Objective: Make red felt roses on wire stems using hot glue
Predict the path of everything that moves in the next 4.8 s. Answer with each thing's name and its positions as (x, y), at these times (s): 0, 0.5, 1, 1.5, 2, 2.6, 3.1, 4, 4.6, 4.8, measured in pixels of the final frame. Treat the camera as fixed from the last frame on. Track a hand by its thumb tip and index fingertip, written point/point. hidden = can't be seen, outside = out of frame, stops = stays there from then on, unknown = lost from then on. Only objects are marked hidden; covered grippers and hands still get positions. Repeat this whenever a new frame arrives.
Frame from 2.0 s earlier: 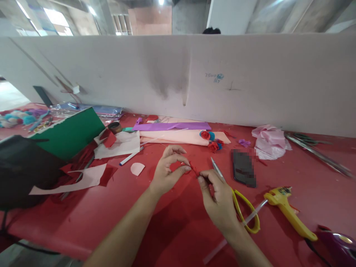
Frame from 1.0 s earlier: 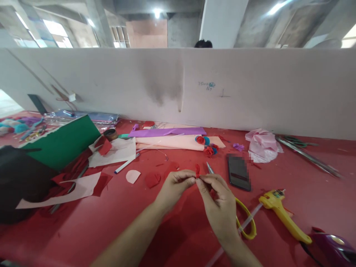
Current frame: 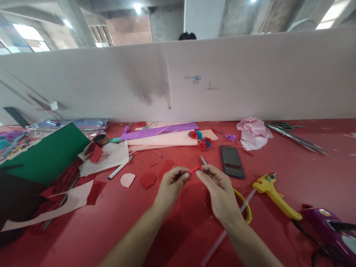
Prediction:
left hand: (192, 174)/(191, 175) (188, 172)/(189, 178) (189, 176)/(188, 181) (189, 176)/(187, 181) (187, 173)/(186, 177) (189, 174)/(189, 176) (188, 174)/(188, 174) (195, 178)/(195, 179) stops
right hand: (197, 171)/(196, 174) (201, 170)/(197, 167) (201, 171)/(198, 170) (201, 169)/(197, 167) (200, 170)/(199, 172) (195, 173)/(195, 175) (196, 173)/(195, 175) (192, 176)/(191, 178) (190, 177)/(188, 178) (191, 177)/(187, 177)

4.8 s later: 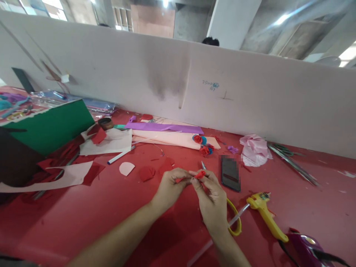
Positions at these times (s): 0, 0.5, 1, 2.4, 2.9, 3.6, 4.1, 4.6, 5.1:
small twisted red petal: (199, 175) (194, 176) (194, 175) (195, 177) (195, 176) (194, 176) (187, 168) (194, 176) (196, 186)
left hand: (195, 180)/(197, 181) (197, 181)/(200, 184) (192, 180)/(195, 185) (193, 182)/(197, 185) (194, 181)/(194, 185) (193, 180)/(193, 183) (193, 177)/(191, 177) (193, 178)/(194, 184) (189, 178)/(196, 182)
right hand: (195, 179)/(191, 178) (193, 180)/(191, 175) (194, 180)/(195, 175) (202, 179)/(202, 179) (201, 179)/(201, 181) (199, 180)/(200, 181) (199, 178)/(199, 179) (192, 180)/(194, 180) (190, 185)/(191, 180)

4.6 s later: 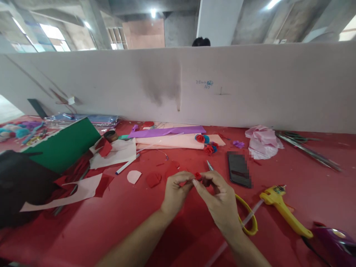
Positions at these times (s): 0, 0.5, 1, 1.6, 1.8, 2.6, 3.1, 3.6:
small twisted red petal: (197, 177) (200, 187) (198, 176) (199, 173) (199, 172) (199, 172) (195, 170) (196, 168)
left hand: (197, 179)/(199, 185) (193, 179)/(200, 182) (197, 182)/(203, 189) (202, 183)/(207, 185) (205, 183)/(209, 185) (203, 183)/(207, 184) (198, 178)/(197, 182) (196, 177)/(194, 175)
right hand: (196, 180)/(198, 180) (195, 186)/(195, 181) (196, 181)/(196, 181) (198, 179)/(200, 183) (199, 178)/(201, 182) (198, 178)/(198, 182) (197, 178)/(196, 175) (204, 174)/(203, 174)

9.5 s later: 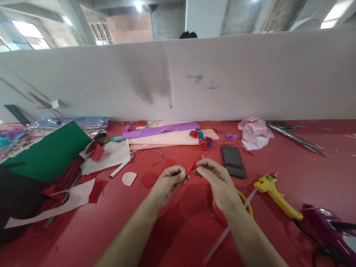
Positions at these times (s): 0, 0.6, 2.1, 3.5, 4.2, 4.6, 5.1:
left hand: (188, 173)/(184, 180) (190, 175)/(186, 183) (189, 179)/(184, 185) (187, 171)/(186, 173) (183, 170)/(184, 172) (182, 169)/(183, 171) (181, 167)/(182, 170)

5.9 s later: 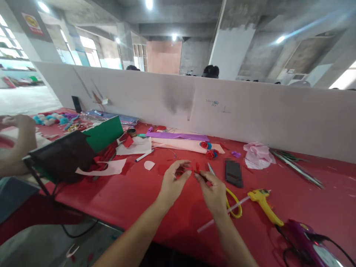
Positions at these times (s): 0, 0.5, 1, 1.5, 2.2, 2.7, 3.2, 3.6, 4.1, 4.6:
small twisted red petal: (196, 169) (181, 207) (178, 218) (179, 216) (178, 197) (184, 162) (187, 165) stops
left hand: (190, 171)/(190, 164) (176, 202)/(178, 201) (170, 212)/(173, 218) (177, 210)/(175, 210) (173, 189)/(174, 192) (182, 161)/(181, 156) (186, 164)/(183, 159) (185, 162)/(183, 162) stops
right hand: (196, 175)/(195, 174) (179, 216)/(177, 215) (177, 230)/(173, 227) (178, 225)/(176, 226) (179, 206)/(177, 210) (183, 169)/(182, 170) (184, 171)/(183, 174) stops

